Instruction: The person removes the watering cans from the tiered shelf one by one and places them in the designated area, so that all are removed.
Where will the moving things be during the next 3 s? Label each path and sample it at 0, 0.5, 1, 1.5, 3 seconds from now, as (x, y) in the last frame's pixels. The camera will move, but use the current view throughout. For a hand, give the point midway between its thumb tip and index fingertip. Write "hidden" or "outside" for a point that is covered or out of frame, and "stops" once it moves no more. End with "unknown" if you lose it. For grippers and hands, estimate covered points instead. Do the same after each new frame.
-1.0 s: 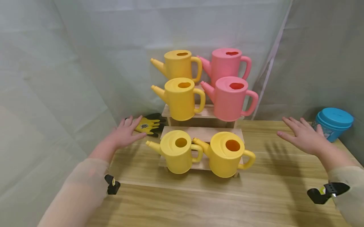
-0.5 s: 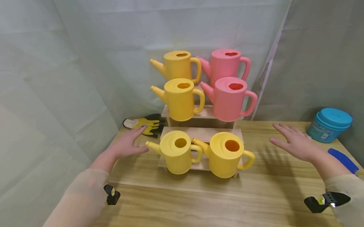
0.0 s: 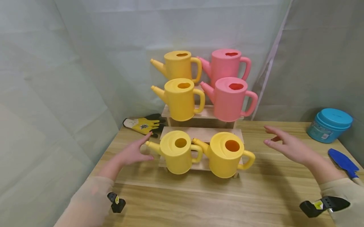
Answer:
left hand: (147, 145) (150, 155) (155, 159) (156, 158) (157, 156)
right hand: (260, 134) (250, 144) (247, 143) (254, 130) (246, 62)

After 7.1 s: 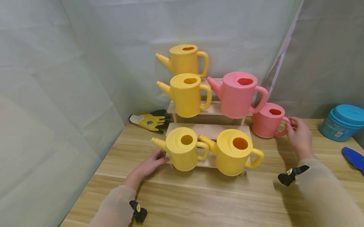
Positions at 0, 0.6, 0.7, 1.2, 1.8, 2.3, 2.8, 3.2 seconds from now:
right hand: (283, 121) (282, 121) (282, 121) (280, 119) (281, 118) (287, 112) (293, 91) (287, 68)

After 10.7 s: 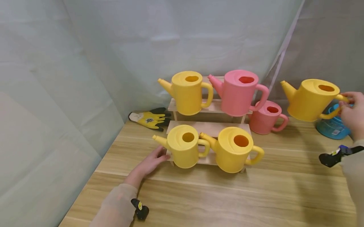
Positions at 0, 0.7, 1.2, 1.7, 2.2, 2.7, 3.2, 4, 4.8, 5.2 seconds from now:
yellow watering can: (312, 100) (310, 112) (307, 118) (307, 121) (305, 121) stops
right hand: (339, 97) (335, 113) (331, 121) (327, 124) (325, 125) (330, 115) (303, 89) (265, 87) (255, 89) (256, 88)

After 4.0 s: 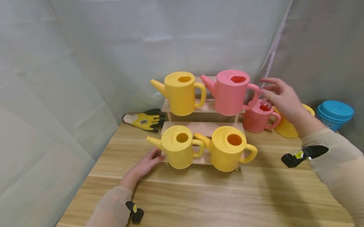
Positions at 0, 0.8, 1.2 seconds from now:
right hand: (256, 86) (247, 89) (248, 88)

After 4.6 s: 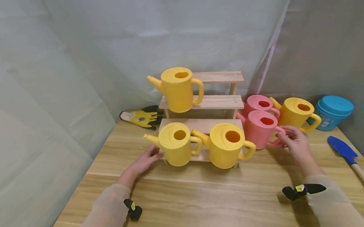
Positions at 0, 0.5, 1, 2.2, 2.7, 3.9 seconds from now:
right hand: (273, 129) (271, 131) (272, 131) (282, 110) (245, 93) (191, 83)

